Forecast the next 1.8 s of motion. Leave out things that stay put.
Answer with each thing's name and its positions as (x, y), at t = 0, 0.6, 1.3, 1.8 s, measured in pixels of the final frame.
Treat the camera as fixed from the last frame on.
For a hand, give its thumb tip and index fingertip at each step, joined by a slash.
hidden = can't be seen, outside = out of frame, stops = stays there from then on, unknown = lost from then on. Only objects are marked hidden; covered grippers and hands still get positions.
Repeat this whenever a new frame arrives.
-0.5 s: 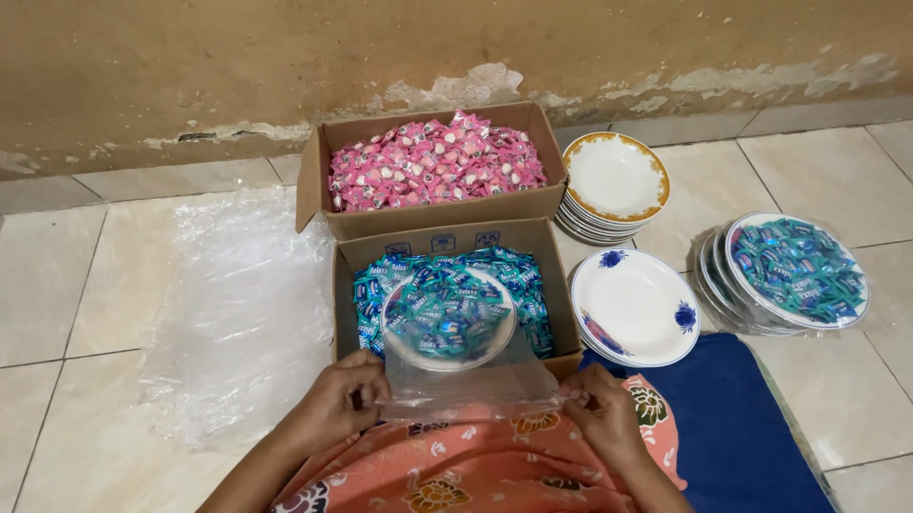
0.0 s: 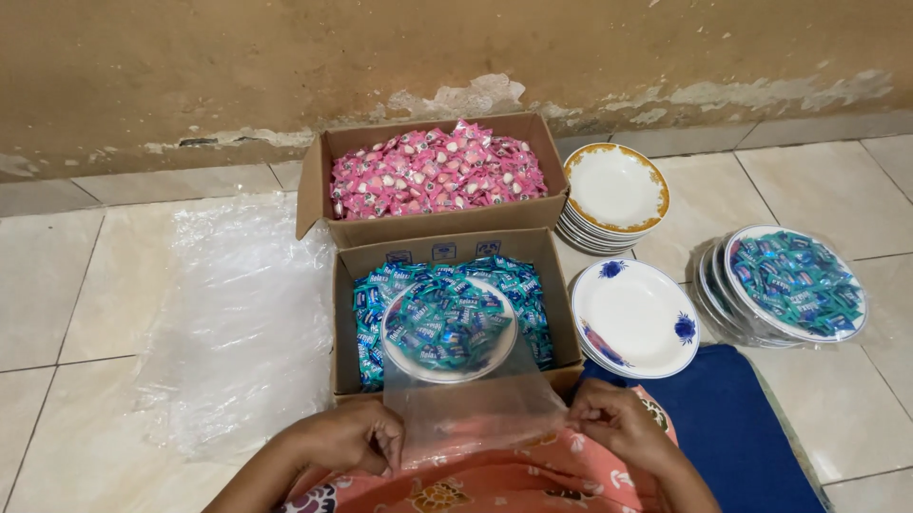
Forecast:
white plate of blue candies: (449, 326) (451, 335) (467, 326) (455, 297)
clear plastic bag: (462, 378) (472, 389) (483, 400) (470, 371)
left hand: (386, 476)/(397, 472) (393, 356)/(394, 340) (422, 369)/(408, 339) (407, 353)/(387, 310)
right hand: (576, 423)/(574, 424) (532, 325)/(533, 317) (533, 340)/(535, 327) (542, 391)/(548, 393)

